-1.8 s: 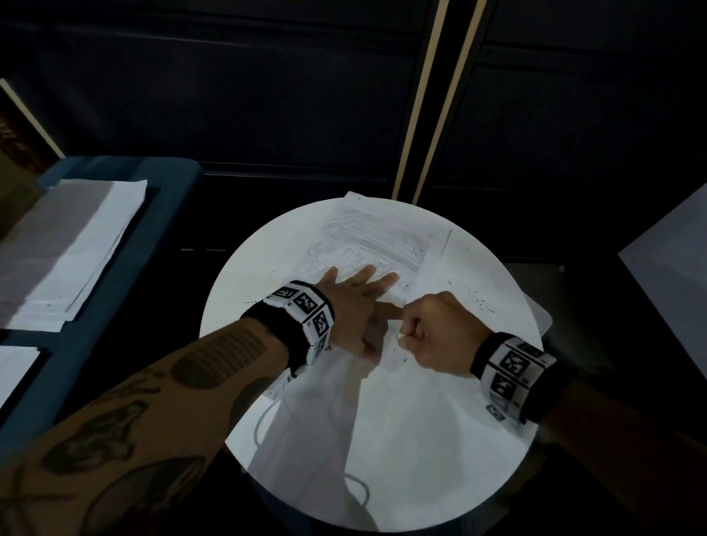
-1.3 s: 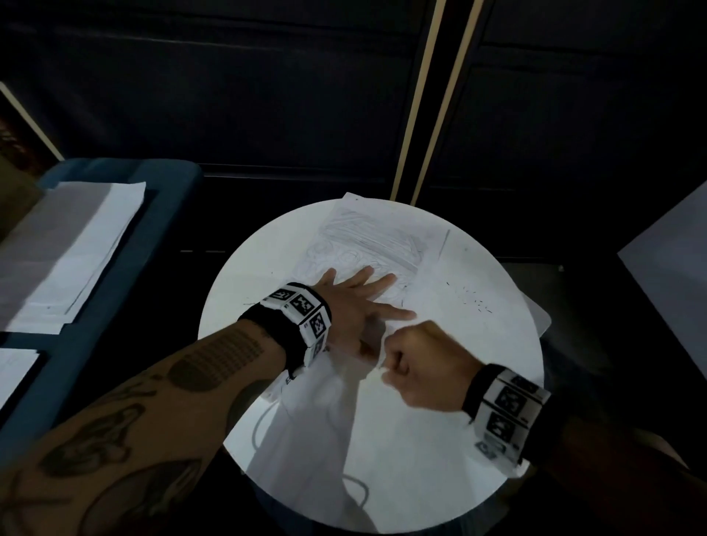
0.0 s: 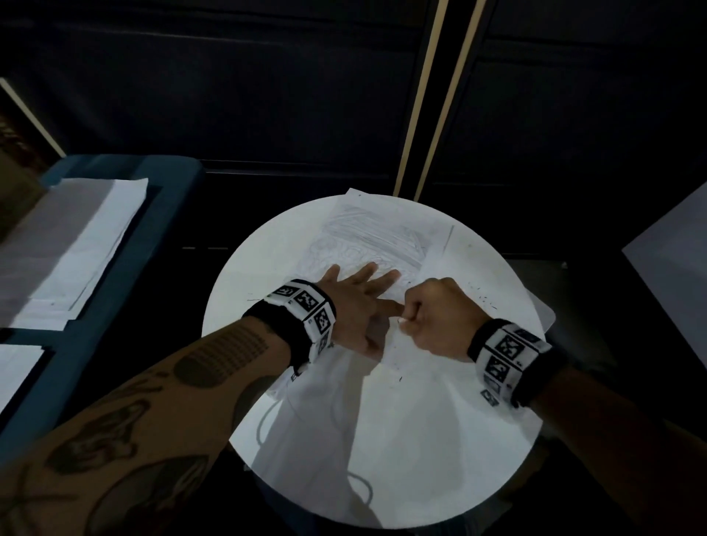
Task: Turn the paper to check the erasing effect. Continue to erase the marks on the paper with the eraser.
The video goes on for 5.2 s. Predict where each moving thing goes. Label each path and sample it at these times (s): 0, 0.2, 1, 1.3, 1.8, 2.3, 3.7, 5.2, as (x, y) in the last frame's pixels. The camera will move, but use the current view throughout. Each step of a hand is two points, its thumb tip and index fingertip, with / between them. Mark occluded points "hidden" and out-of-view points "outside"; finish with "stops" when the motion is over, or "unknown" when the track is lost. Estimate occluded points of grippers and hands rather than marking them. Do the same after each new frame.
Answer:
pencil-shaded paper sheet: (358, 269) (358, 269) (358, 269) (347, 271) (358, 277) (358, 277) (354, 279) (296, 244)
small white eraser: (386, 366) (386, 366) (387, 368) (433, 330) (464, 327) (483, 338) (429, 352) hidden
left hand: (382, 357)/(411, 308) (385, 357)/(414, 310) (384, 357)/(417, 306) (379, 357)/(399, 317) (457, 334)/(448, 327) (428, 307)/(435, 298) (296, 266)/(281, 265) (238, 254)/(236, 268)
right hand: (404, 321)/(415, 327) (394, 369)/(401, 376) (391, 369)/(398, 377) (434, 333)/(436, 339) (465, 334)/(459, 346) (487, 337)/(483, 340) (430, 366)/(427, 356) (430, 303)/(421, 291)

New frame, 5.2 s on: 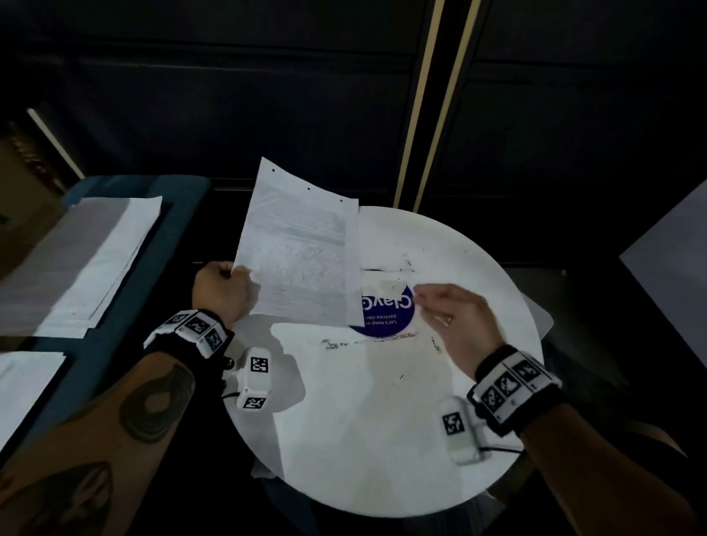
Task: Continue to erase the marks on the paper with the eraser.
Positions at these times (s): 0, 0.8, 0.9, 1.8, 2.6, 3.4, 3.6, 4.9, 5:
small white eraser: hidden (477, 339) (477, 339) hidden hidden hidden hidden (479, 319) hidden
right hand: (427, 305)/(419, 294) (379, 364)/(367, 356) (391, 352)/(381, 343) (397, 270)/(394, 261) (398, 221)/(394, 218) (439, 236)/(432, 229) (470, 243)/(467, 240) (465, 328)/(473, 334) (455, 320)/(463, 324)

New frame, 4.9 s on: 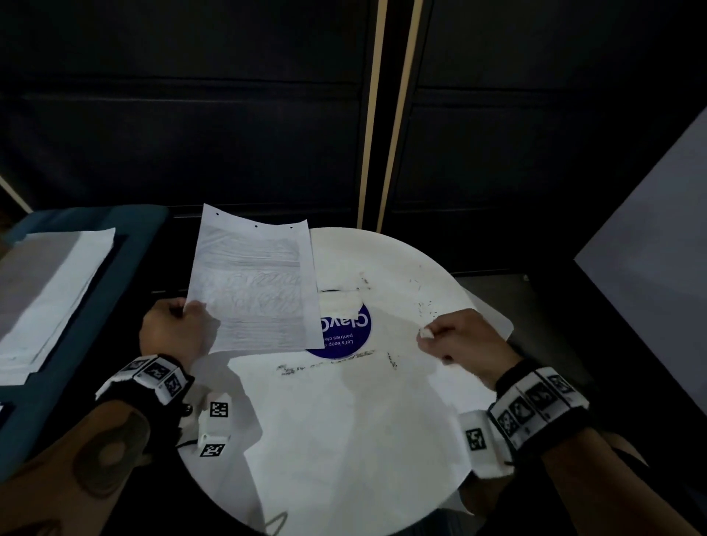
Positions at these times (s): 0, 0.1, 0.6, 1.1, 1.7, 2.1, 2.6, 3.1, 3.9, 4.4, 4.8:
pencil-shaded paper sheet: (254, 284) (254, 283) (255, 284) (267, 301) (308, 341) (304, 341) (296, 356) (297, 346) stops
small white eraser: (425, 334) hidden hidden hidden (459, 291) (410, 346) (396, 337) (381, 365) (393, 334) (396, 329) (389, 338)
left hand: (199, 301)/(196, 306) (196, 300)/(195, 305) (196, 300)/(197, 307) (205, 321)/(195, 320) (293, 359)/(266, 360) (372, 395)/(374, 341) (378, 394)/(389, 329) (375, 392)/(392, 329) (373, 390)/(391, 326) (374, 391)/(391, 325) (370, 410)/(390, 323)
right hand: (417, 342)/(425, 348) (406, 336)/(412, 340) (425, 317)/(428, 319) (417, 300)/(420, 301) (455, 280)/(458, 285) (412, 345)/(401, 340) (397, 340)/(399, 341) (386, 369)/(397, 379) (396, 337)/(408, 341) (399, 334)/(408, 339) (392, 341)/(403, 345)

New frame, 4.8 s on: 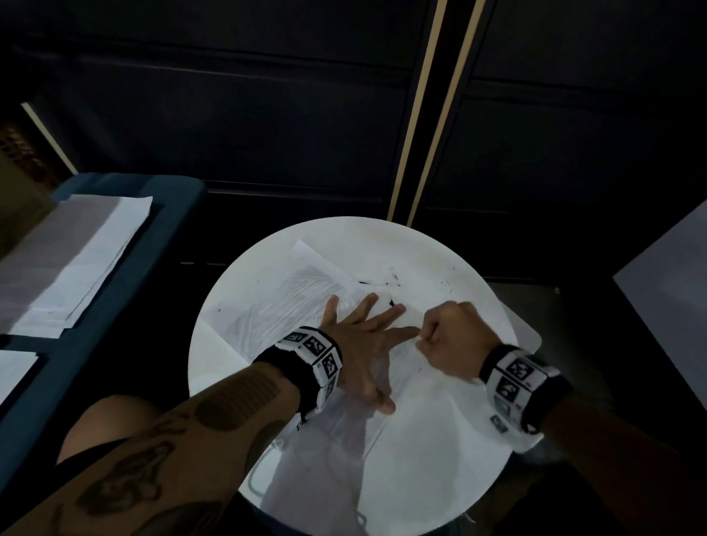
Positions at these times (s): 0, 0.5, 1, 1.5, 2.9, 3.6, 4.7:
pencil-shaded paper sheet: (321, 335) (321, 335) (321, 335) (321, 335) (321, 335) (321, 335) (335, 298)
small white eraser: (418, 340) (406, 368) (427, 332) (418, 351) (425, 335) hidden (434, 337)
left hand: (389, 411)/(417, 323) (390, 411)/(417, 322) (389, 411)/(417, 323) (390, 411)/(417, 322) (390, 412)/(417, 323) (390, 411)/(417, 321) (404, 370)/(420, 315)
right hand: (419, 343)/(430, 349) (413, 370)/(426, 380) (429, 337)/(438, 340) (422, 358)/(434, 366) (429, 341)/(436, 345) (417, 368)/(427, 370) (435, 342)/(441, 343)

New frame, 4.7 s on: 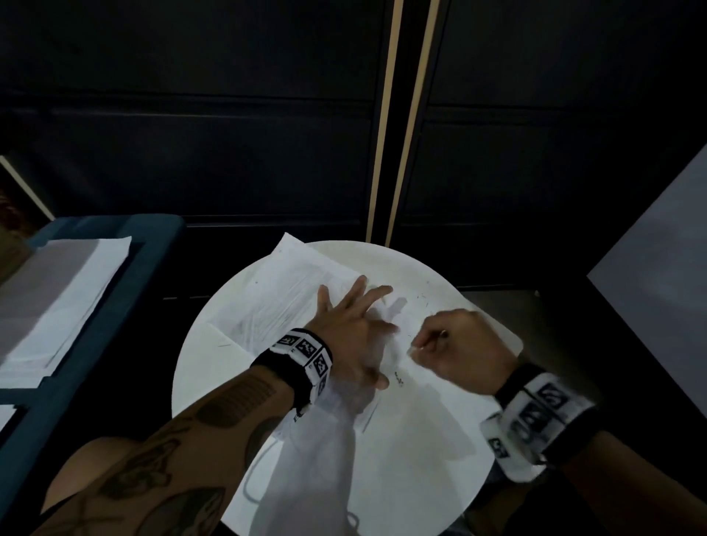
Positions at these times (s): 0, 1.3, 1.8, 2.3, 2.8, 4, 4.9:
small white eraser: (411, 350) hidden hidden hidden (395, 341) (369, 382) (398, 346)
left hand: (387, 386)/(399, 329) (382, 394)/(400, 328) (379, 398)/(394, 329) (379, 399)/(397, 327) (367, 413)/(388, 338) (364, 412)/(383, 327) (368, 413)/(389, 335)
right hand: (412, 355)/(418, 355) (395, 351)/(403, 357) (386, 370)/(395, 376) (393, 348)/(399, 347) (398, 344)/(397, 347) (373, 382)/(384, 388) (400, 345)/(393, 336)

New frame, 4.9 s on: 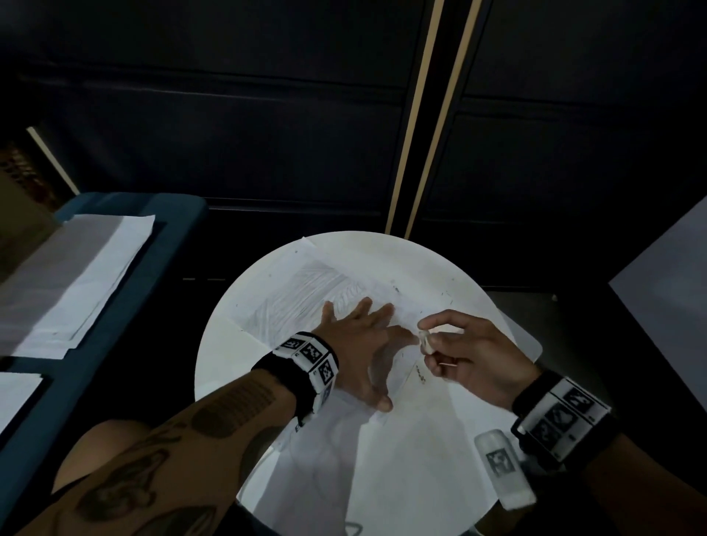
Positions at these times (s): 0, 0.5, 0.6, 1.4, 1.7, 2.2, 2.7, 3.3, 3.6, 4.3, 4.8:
pencil-shaded paper sheet: (335, 322) (336, 311) (336, 311) (336, 311) (336, 311) (336, 311) (336, 311) (336, 311) (336, 311) (336, 311) (342, 301)
small white eraser: (426, 344) (400, 366) (399, 368) hidden hidden (409, 348) (411, 346) (413, 343) (410, 352) (409, 341) (408, 334)
left hand: (389, 408)/(413, 331) (389, 403)/(414, 332) (389, 404)/(413, 332) (389, 404)/(413, 331) (390, 404)/(414, 330) (389, 404)/(413, 330) (389, 403)/(411, 331) (390, 403)/(414, 328) (389, 403)/(415, 329) (389, 403)/(413, 329) (385, 363)/(399, 324)
right hand: (429, 342)/(421, 333) (404, 368)/(406, 371) (402, 369)/(407, 373) (404, 371)/(410, 376) (403, 372)/(412, 377) (413, 353)/(420, 357) (411, 353)/(417, 360) (416, 345)/(422, 352) (414, 358)/(420, 363) (405, 372)/(410, 380) (412, 338)/(411, 339)

